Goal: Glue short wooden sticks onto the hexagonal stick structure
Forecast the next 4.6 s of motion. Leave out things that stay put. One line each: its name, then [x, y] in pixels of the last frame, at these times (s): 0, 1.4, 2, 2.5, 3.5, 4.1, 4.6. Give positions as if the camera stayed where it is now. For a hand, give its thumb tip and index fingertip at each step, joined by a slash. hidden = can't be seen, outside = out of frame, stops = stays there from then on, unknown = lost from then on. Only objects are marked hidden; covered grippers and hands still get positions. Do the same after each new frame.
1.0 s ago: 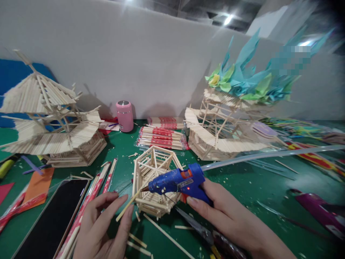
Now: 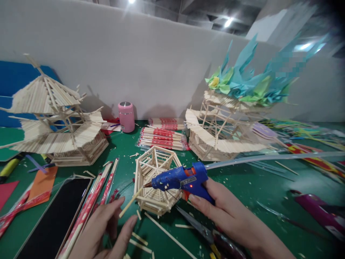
blue hot glue gun: [185, 179] [190, 180] [192, 180] [195, 181] [188, 190] [185, 191] [193, 184]
short wooden stick: [131, 202] [133, 200] [132, 199] [136, 194] stops
left hand: [135, 215]/[125, 198] [135, 206]/[136, 204] [136, 206]/[131, 195] [132, 211]/[135, 200] stops
right hand: [189, 194]/[181, 188] [193, 193]/[183, 186] [195, 194]/[185, 188] [198, 196]/[192, 197] [193, 207]/[184, 201] [189, 206]/[182, 203] [196, 200]/[191, 200]

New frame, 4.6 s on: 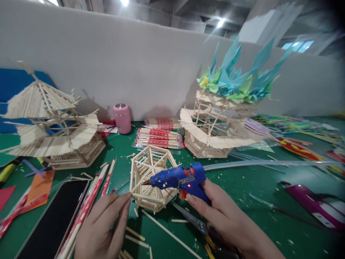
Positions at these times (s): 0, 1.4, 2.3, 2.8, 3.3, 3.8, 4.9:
blue hot glue gun: [184, 178] [217, 186] [208, 187] stops
left hand: [127, 208]/[130, 197] [125, 211]/[127, 199] [124, 211]/[127, 198] stops
right hand: [187, 193]/[183, 194] [223, 192]/[219, 196] [155, 188]/[148, 174] [150, 187]/[139, 182] [147, 188]/[136, 186] [148, 187]/[136, 185] [147, 190]/[135, 188]

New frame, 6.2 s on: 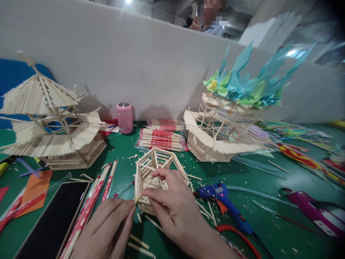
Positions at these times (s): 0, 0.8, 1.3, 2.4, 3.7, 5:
short wooden stick: [136, 199] [137, 200] [136, 201] [133, 209] [135, 203] [131, 206]
left hand: [130, 216]/[134, 206] [130, 216]/[133, 205] [132, 217]/[134, 206] [133, 217]/[136, 206] [132, 216]/[136, 205] [132, 216]/[129, 199]
right hand: [154, 198]/[140, 194] [154, 198]/[139, 195] [153, 198]/[139, 196] [151, 198]/[137, 196] [153, 198]/[137, 196] [162, 189]/[149, 176]

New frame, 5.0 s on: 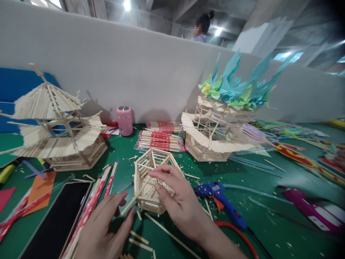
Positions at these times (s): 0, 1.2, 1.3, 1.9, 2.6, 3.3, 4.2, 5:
short wooden stick: [132, 202] [123, 166] stops
long wooden stick: [172, 237] [172, 237] [172, 237] [172, 237] [172, 237] [167, 254] [151, 247] [155, 251]
yellow-handled scissors: hidden outside outside outside [229, 247] [230, 235] stops
left hand: [132, 211]/[129, 195] [133, 214]/[128, 194] [133, 205]/[128, 188] [115, 205]/[119, 210] [144, 243]/[147, 239] [113, 245]/[117, 233] [133, 170]/[131, 169] [132, 235]/[137, 238]
right hand: [160, 185]/[148, 173] [170, 206]/[164, 203] [165, 206]/[160, 203] [211, 220]/[204, 216] [234, 238]/[226, 226] [182, 256]/outside [179, 206]/[173, 202] [169, 251]/[163, 247]

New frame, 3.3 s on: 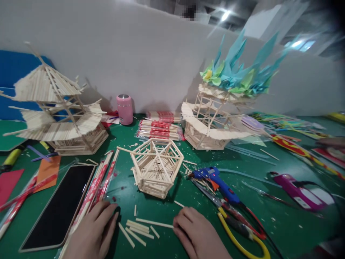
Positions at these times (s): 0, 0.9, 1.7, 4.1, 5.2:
blue hot glue gun: [212, 178] [212, 178] [212, 178] [221, 174] [233, 155]
long wooden stick: [164, 225] [151, 213] [154, 218] [183, 220] [183, 220]
left hand: [117, 215]/[120, 207] [134, 152]/[132, 152] [134, 206]/[138, 208] [179, 217]/[184, 219] [182, 201]/[183, 198]
right hand: [178, 225]/[175, 232] [177, 182]/[171, 178] [167, 221]/[161, 218] [232, 190]/[230, 185] [233, 169]/[231, 169]

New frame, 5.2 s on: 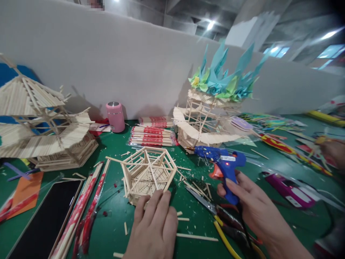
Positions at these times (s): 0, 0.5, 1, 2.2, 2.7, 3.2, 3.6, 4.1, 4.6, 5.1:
blue hot glue gun: [224, 162] [229, 167] [233, 172] [199, 166] [179, 179] [175, 181] [172, 182] [174, 180] [178, 178] [178, 177]
short wooden stick: hidden [191, 209] [210, 194] hidden [112, 197] stops
left hand: [173, 217]/[175, 212] [185, 209]/[194, 213] [208, 197]/[214, 205] unknown
right hand: [224, 177]/[223, 176] [233, 187]/[228, 192] [242, 193]/[243, 211] [199, 184]/[199, 188] [183, 197]/[179, 187] [180, 199]/[175, 196] [177, 197]/[173, 198] [179, 196]/[175, 191] [181, 192]/[178, 180] [181, 193]/[177, 181]

